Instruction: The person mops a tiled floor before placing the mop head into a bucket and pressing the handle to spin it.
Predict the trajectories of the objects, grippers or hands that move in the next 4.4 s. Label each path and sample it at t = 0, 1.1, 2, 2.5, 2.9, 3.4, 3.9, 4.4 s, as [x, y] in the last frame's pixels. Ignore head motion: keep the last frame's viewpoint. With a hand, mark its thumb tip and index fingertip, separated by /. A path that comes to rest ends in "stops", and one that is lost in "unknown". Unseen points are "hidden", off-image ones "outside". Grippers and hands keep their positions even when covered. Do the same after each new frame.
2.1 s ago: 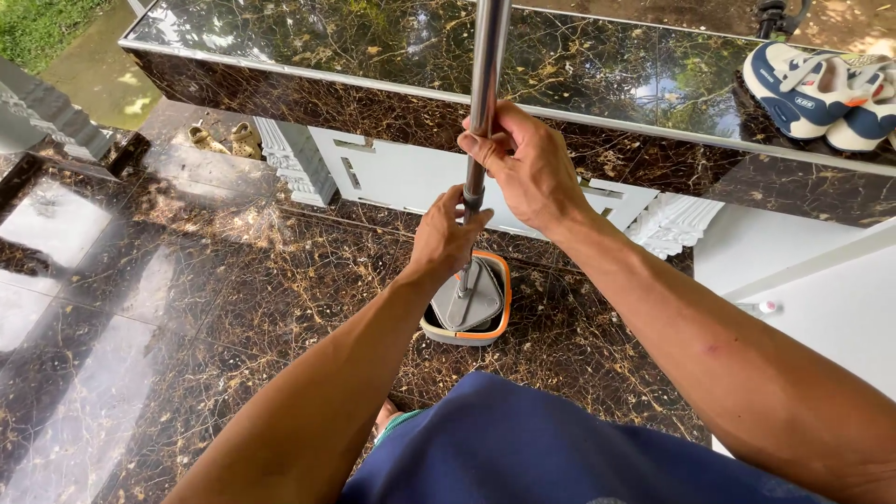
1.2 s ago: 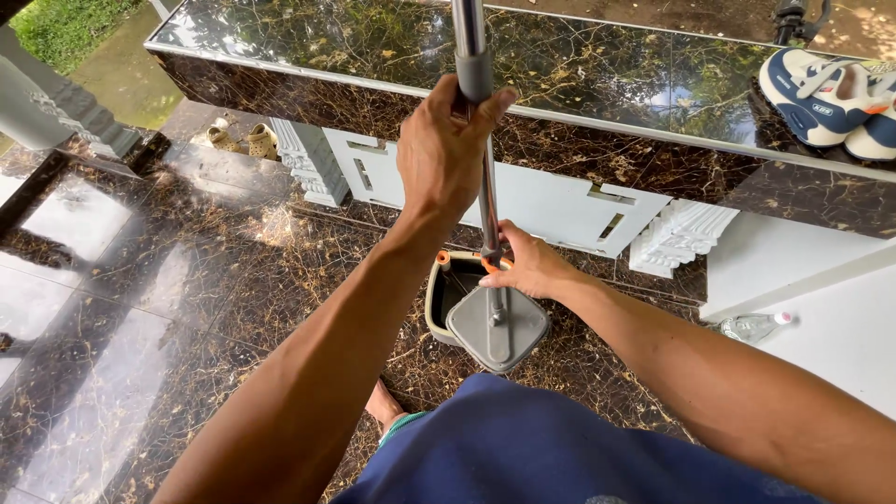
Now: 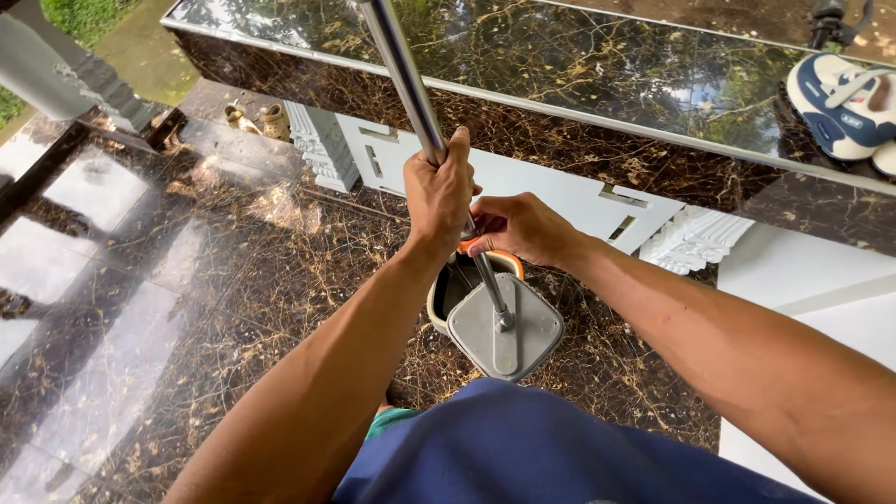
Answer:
spin mop with metal handle and square gray head: [462, 217] [264, 346] outside outside outside outside outside outside
left hand: [463, 131]/[458, 176] [259, 308]/[248, 313] outside outside outside outside unknown
right hand: [472, 254]/[468, 228] [213, 334]/[216, 309] outside outside outside outside unknown

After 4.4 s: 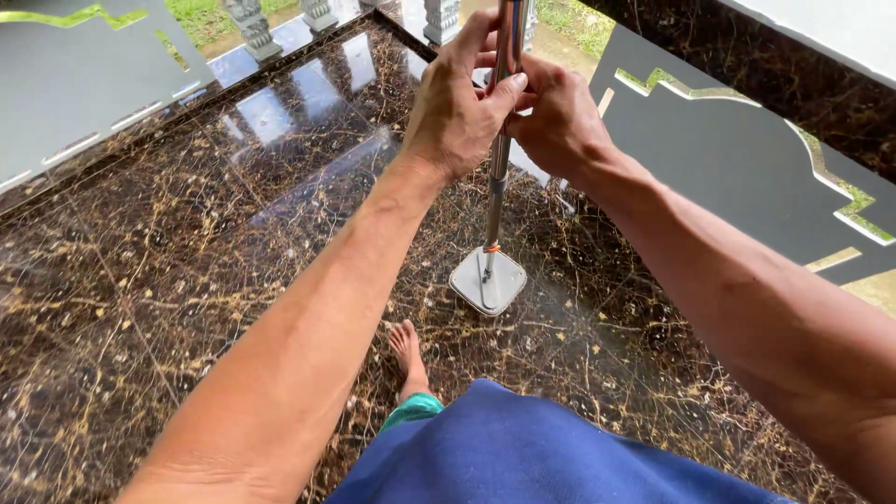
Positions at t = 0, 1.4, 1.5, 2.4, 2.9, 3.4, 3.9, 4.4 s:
spin mop with metal handle and square gray head: [498, 182] outside outside outside [378, 39] [418, 31] outside outside
left hand: [526, 72]/[520, 29] outside outside outside [378, 8]/outside [404, 5]/outside outside outside
right hand: [499, 111]/[485, 73] [441, 31]/[450, 27] [441, 36]/[451, 36] outside [380, 53]/[392, 47] [411, 54]/[424, 48] outside [352, 16]/[366, 3]

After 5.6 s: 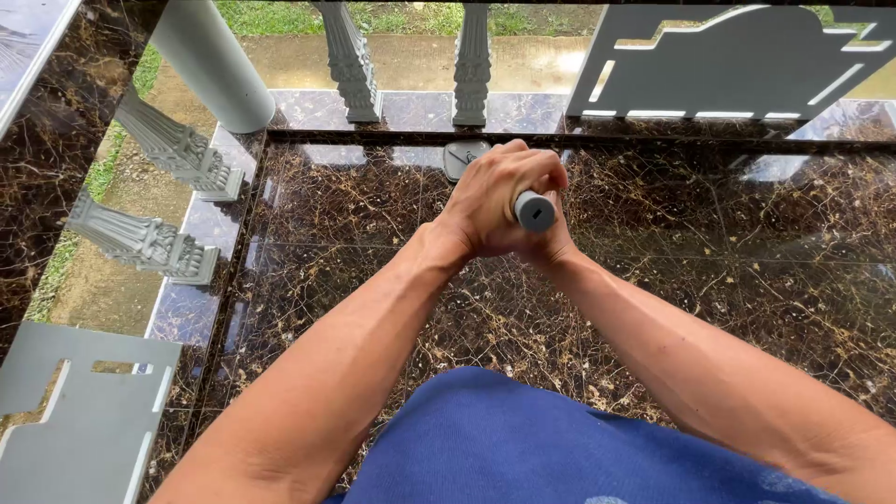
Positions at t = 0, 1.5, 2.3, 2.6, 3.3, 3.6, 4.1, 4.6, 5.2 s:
spin mop with metal handle and square gray head: [518, 200] [512, 211] [540, 216] [546, 241] [479, 207] [491, 219] [545, 248] [479, 205] [479, 205]
left hand: [546, 211]/[553, 189] [546, 224]/[547, 198] [560, 225]/[552, 197] [576, 251]/[563, 223] [520, 248]/[528, 228] [531, 252]/[536, 225] [574, 261]/[566, 232] [518, 243]/[524, 215] [514, 242]/[525, 209]
right hand: [483, 221]/[505, 186] [487, 228]/[506, 197] [480, 248]/[493, 207] [476, 260]/[489, 215] [467, 254]/[481, 215] [474, 253]/[495, 215] [484, 263]/[497, 209] [472, 235]/[487, 205] [475, 233]/[485, 203]

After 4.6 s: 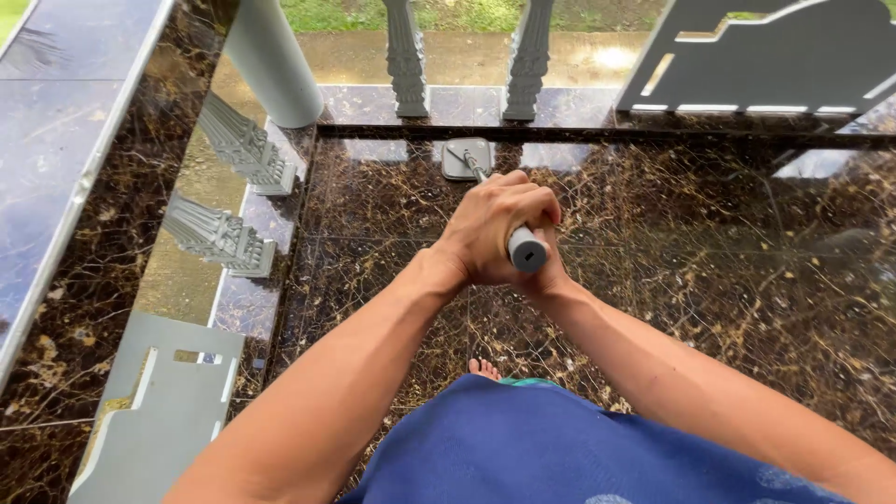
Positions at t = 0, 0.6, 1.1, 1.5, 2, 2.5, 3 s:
spin mop with metal handle and square gray head: [498, 207] [498, 208] [566, 212] [543, 233] [483, 203] [567, 211] [524, 207]
left hand: [539, 247]/[546, 220] [534, 246]/[546, 213] [584, 229]/[579, 201] [576, 242]/[574, 219] [537, 277]/[547, 246] [584, 232]/[574, 200] [560, 222]/[547, 197]
right hand: [490, 237]/[505, 206] [493, 236]/[504, 205] [505, 253]/[520, 212] [490, 261]/[510, 216] [477, 287]/[497, 233] [494, 236]/[505, 200] [473, 218]/[471, 195]

